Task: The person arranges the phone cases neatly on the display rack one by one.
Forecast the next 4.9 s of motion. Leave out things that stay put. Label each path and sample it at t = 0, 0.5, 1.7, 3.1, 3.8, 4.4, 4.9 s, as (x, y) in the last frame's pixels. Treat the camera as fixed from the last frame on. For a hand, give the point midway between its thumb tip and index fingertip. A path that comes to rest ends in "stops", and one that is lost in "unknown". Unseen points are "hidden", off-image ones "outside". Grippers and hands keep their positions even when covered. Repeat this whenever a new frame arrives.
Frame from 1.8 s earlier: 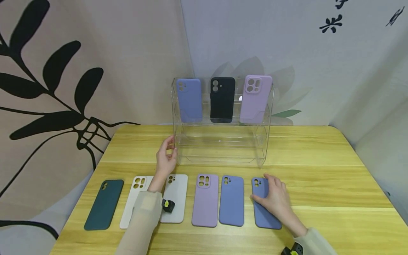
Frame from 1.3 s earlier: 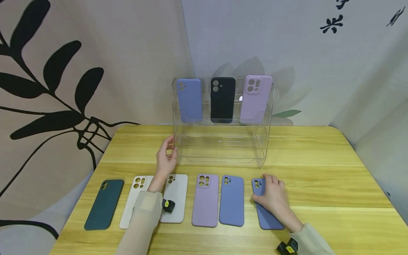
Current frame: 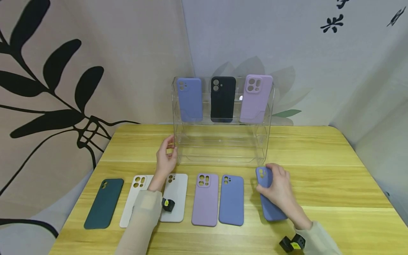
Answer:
periwinkle blue phone case: (271, 194) (270, 182) (245, 147) (201, 119) (193, 117) (192, 121) (192, 123)
right hand: (259, 175) (259, 163) (234, 129) (193, 103) (186, 102) (184, 109) (183, 112)

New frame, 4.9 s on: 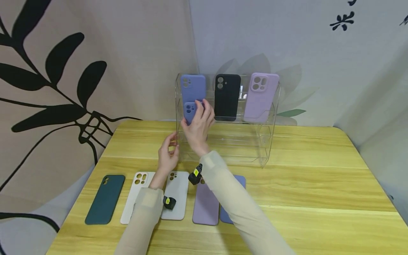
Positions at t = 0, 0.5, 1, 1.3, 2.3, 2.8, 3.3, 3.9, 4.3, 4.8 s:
right hand: (186, 109) (191, 111) (200, 117) (205, 124) (221, 156) (226, 170) (222, 178) (221, 179) (221, 180) (222, 183)

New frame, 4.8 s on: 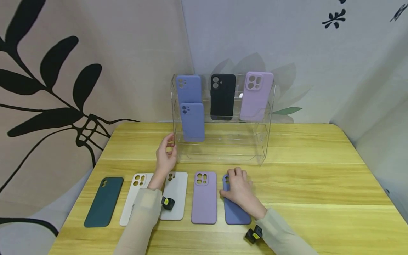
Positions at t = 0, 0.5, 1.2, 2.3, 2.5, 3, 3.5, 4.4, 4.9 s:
periwinkle blue phone case: (237, 198) (240, 196) (241, 178) (228, 127) (225, 119) (220, 114) (221, 120) stops
right hand: (220, 182) (223, 178) (227, 159) (219, 109) (216, 102) (213, 98) (212, 106) (220, 111) (249, 121)

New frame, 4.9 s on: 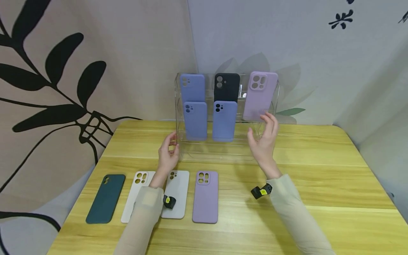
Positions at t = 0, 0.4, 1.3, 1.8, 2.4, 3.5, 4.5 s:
dark green phone case: (106, 198) (106, 198) (106, 198) (106, 198) (106, 198) (108, 198) (119, 179)
left hand: (173, 139) (173, 139) (167, 147) (135, 157) (116, 174) (111, 183) (119, 163)
right hand: (253, 121) (266, 127) (267, 135) stops

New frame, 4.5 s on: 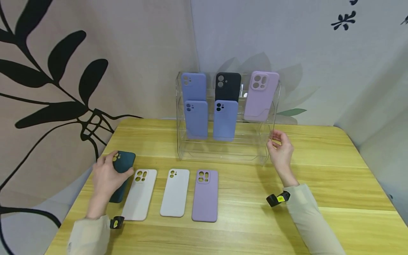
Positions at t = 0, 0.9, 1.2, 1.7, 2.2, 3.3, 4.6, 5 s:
dark green phone case: (119, 176) (152, 151) (167, 142) (198, 135) (235, 121) (257, 114) (259, 123) (258, 122)
left hand: (120, 161) (153, 136) (169, 128) (200, 120) (235, 105) (257, 100) (258, 110) (257, 108)

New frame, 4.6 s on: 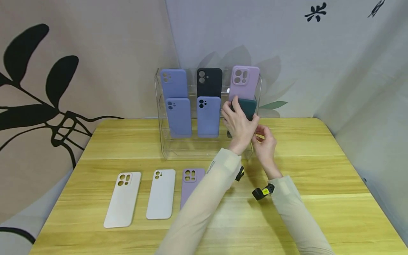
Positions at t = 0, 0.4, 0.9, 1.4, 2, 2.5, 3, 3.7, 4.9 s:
left hand: (241, 105) (240, 103) (234, 101) (202, 102) (171, 116) (147, 134) (131, 151) (123, 173) (125, 174)

